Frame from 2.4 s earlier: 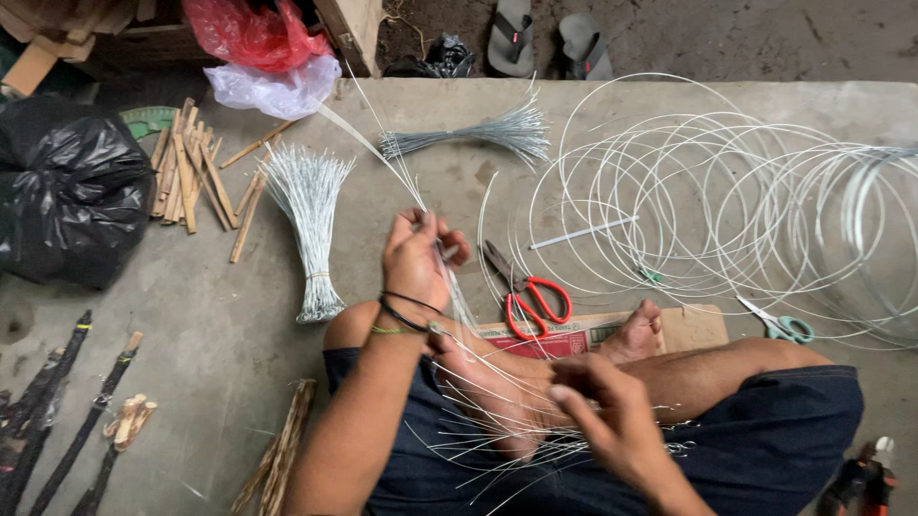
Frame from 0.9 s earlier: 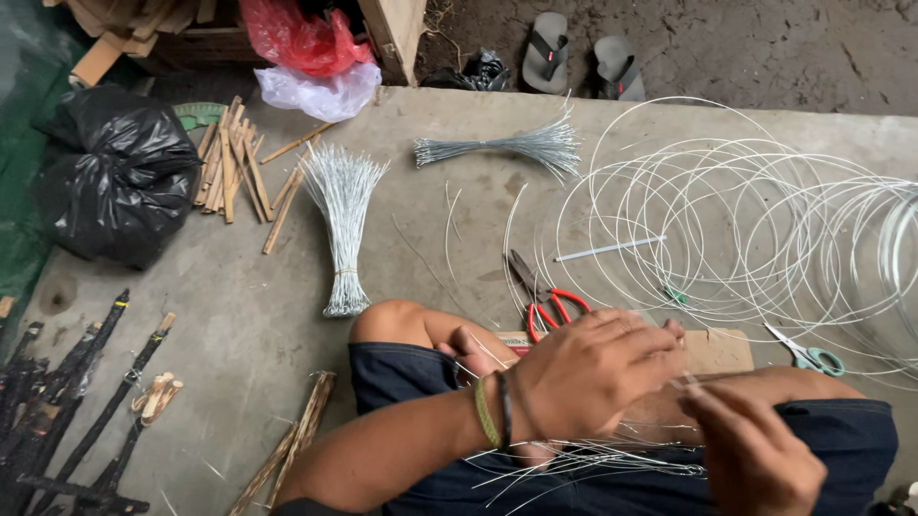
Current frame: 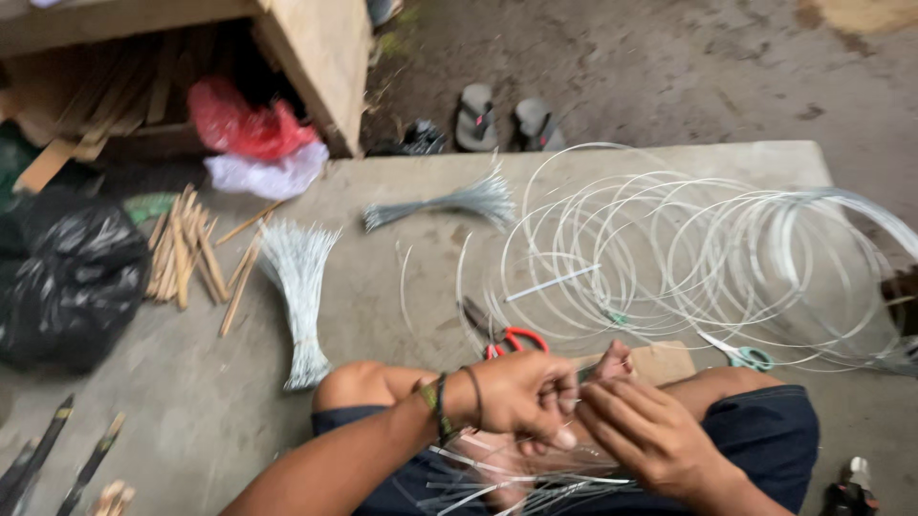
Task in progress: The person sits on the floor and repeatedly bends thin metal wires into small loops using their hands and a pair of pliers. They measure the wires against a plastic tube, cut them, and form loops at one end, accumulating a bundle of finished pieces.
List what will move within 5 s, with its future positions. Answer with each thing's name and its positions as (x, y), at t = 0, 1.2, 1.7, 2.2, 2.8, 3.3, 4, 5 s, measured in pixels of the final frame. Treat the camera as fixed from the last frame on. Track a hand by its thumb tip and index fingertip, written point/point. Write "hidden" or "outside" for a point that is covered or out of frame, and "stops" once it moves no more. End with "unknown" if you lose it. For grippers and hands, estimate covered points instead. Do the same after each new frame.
thin metal wire: (577, 404) hidden hidden (617, 369) (582, 287) (577, 307) (596, 350) (594, 345)
left hand: (568, 444)/(566, 414) (550, 367)/(540, 364) (568, 396)/(558, 396) (616, 358)/(605, 373) (606, 353)/(589, 359) (599, 347)/(584, 352) (597, 347)/(586, 354) (589, 349)/(586, 353)
right hand: (603, 442)/(579, 401) (560, 385)/(563, 380) (592, 392)/(592, 390) (645, 378)/(635, 384) (635, 372)/(617, 386) (611, 364)/(611, 347) (609, 354)/(608, 351) (606, 343)/(604, 342)

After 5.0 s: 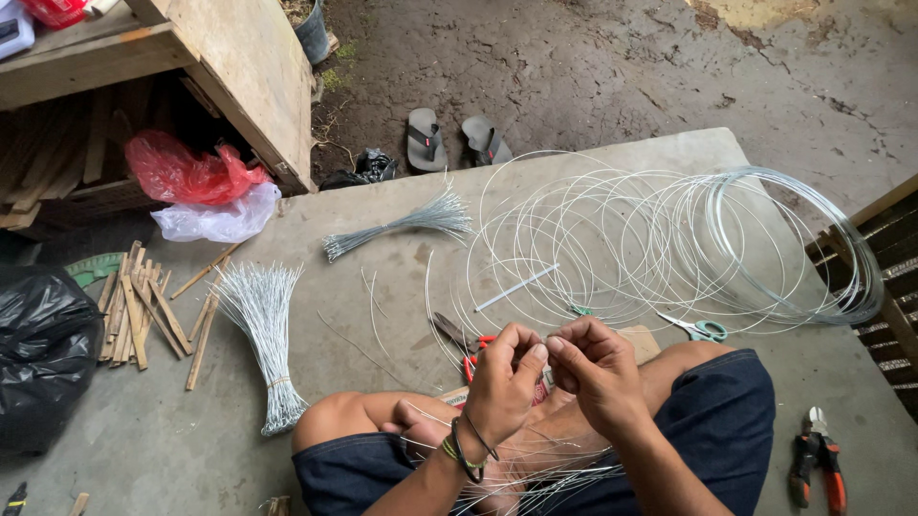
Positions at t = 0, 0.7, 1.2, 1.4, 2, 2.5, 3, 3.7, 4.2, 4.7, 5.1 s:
thin metal wire: (546, 344) (551, 357) (547, 363) (549, 364) (548, 365) (550, 361) (554, 362) (650, 391) (555, 503) hidden hidden
left hand: (542, 348)/(540, 353) (544, 355)/(542, 362) (544, 360)/(541, 367) (546, 361)/(544, 368) (546, 366)/(543, 372) (544, 368)/(543, 376) (551, 372)/(549, 381) (617, 399)/(603, 384) outside (415, 397)/(426, 383) (400, 331)/(391, 328)
right hand: (558, 341)/(556, 339) (563, 366)/(563, 348) (564, 373)/(564, 343) (564, 370)/(560, 350) (564, 376)/(557, 360) (563, 381)/(562, 368) (561, 377)/(562, 368) (669, 380)/(680, 387) (634, 484)/(645, 477) (635, 484)/(646, 455) (644, 433)/(645, 415)

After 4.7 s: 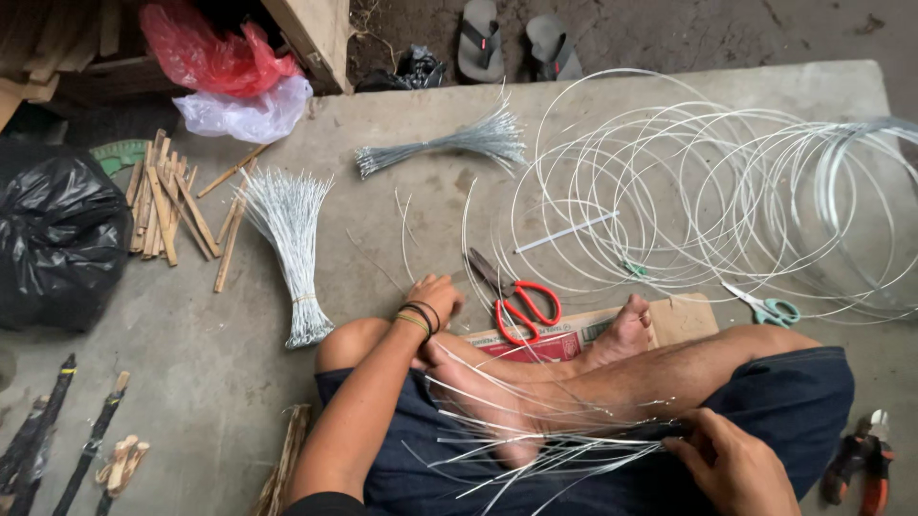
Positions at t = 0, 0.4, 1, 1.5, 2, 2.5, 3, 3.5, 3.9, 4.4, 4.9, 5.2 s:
thin metal wire: (404, 247) (436, 245) (654, 353) (616, 363) (603, 345) (596, 338) (602, 352) (642, 335) (661, 341) (667, 345) (665, 344) (640, 327)
left hand: (446, 319)/(459, 307) (440, 255)/(431, 250) (580, 339)/(587, 320) (547, 372)/(545, 354) (561, 327)/(559, 316) (577, 318)/(567, 317) (582, 329)/(578, 326) (611, 326)/(612, 326) (618, 322)/(615, 328) (621, 319)/(616, 323) (620, 316)/(614, 322) (607, 302)/(599, 311)
right hand: (666, 442)/(685, 416) (695, 401)/(701, 383) (619, 346)/(608, 322) (607, 381)/(597, 363) (594, 338)/(602, 342) (590, 336)/(587, 319) (590, 337)/(590, 334) (644, 352)/(625, 337) (662, 330)/(642, 342) (668, 302)/(646, 329) (664, 303)/(639, 332) (653, 297)/(627, 310)

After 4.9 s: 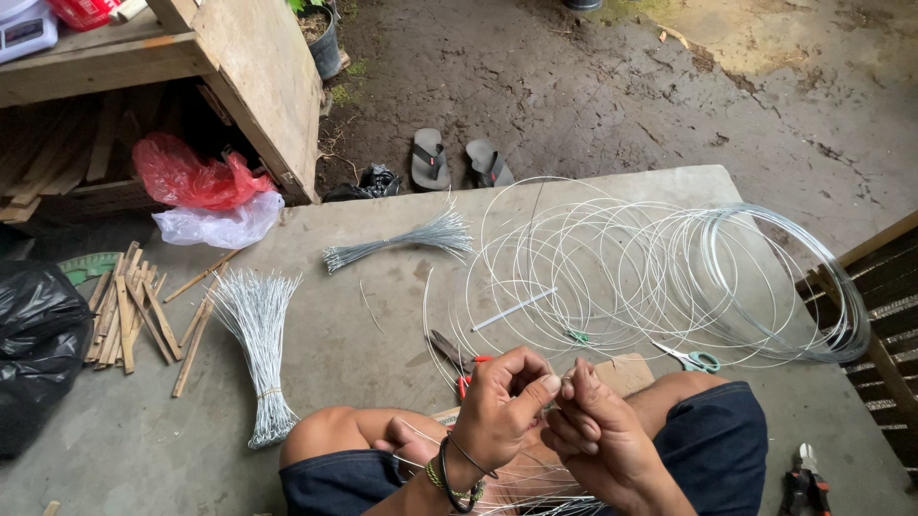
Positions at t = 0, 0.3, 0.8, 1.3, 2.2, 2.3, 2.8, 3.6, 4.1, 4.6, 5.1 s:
right hand: (589, 366)/(573, 394) (583, 363)/(564, 378) (561, 388)/(564, 361) (563, 392)/(560, 370) (560, 379)/(562, 390) (558, 380)/(559, 387) (572, 399)/(560, 368) (575, 403)/(563, 373) (568, 408)/(564, 372) (565, 390)/(567, 401) (572, 394)/(569, 377)

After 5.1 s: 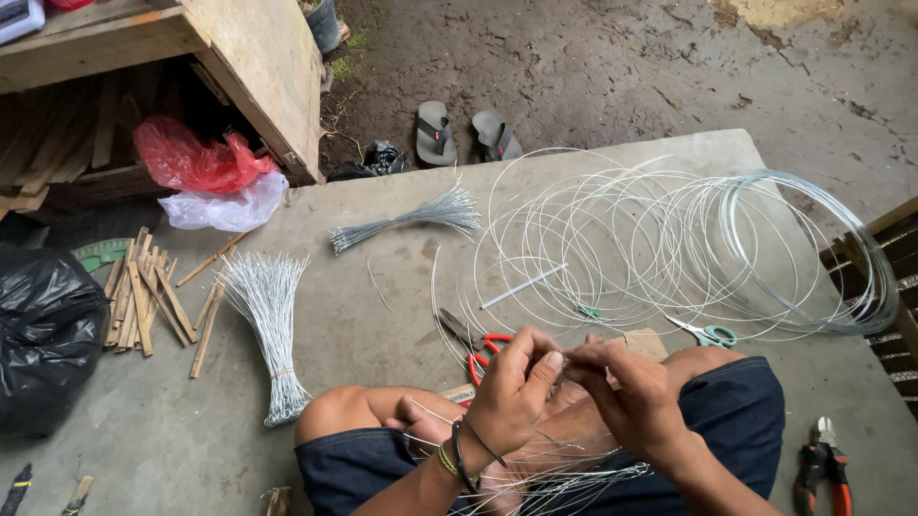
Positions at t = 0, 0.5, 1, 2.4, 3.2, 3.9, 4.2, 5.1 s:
thin metal wire: (565, 354) (594, 352) (605, 404) hidden hidden hidden hidden hidden
thin metal wire: (433, 292) (433, 292) (433, 292) (396, 273) (571, 405) (552, 418) (545, 427) (520, 383)
left hand: (560, 356)/(559, 360) (590, 399)/(608, 367) (565, 427)/(568, 421) (405, 308)/(405, 302) (440, 374)/(454, 368) (540, 434)/(542, 438) (531, 442)/(531, 430) (498, 400)/(501, 393)
right hand: (577, 371)/(574, 354) (600, 392)/(594, 383) (628, 414)/(632, 411) (692, 465)/(704, 441) (603, 416)/(587, 399) (570, 445)/(566, 420) (580, 436)/(570, 417) (543, 431)/(540, 409)

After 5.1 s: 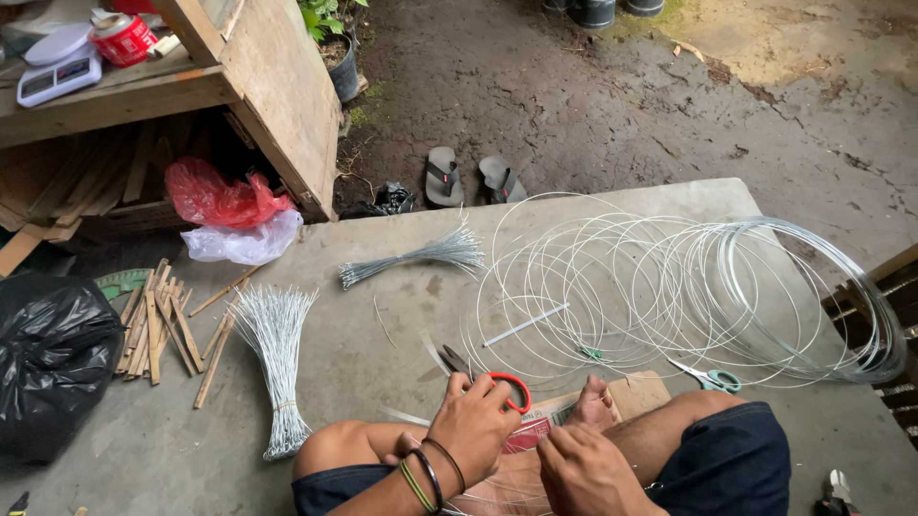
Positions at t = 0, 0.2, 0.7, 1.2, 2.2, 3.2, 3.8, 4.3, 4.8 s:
thin metal wire: (528, 423) (535, 420) (532, 429) (544, 402) (544, 379) (552, 394) stops
left hand: (505, 440)/(508, 433) (520, 450)/(510, 436) (522, 431)/(516, 433) (548, 423)/(547, 430) (539, 375)/(539, 386) (553, 399)/(550, 409) (550, 399)/(553, 409) (546, 400)/(548, 408) (554, 406)/(555, 417)
right hand: (551, 474)/(548, 450) (551, 445)/(553, 442) (552, 466)/(535, 441) (586, 437)/(578, 449) (576, 404)/(569, 368) (568, 410)/(563, 405) (569, 411)/(564, 389) (564, 420)/(558, 388) (567, 410)/(571, 412)

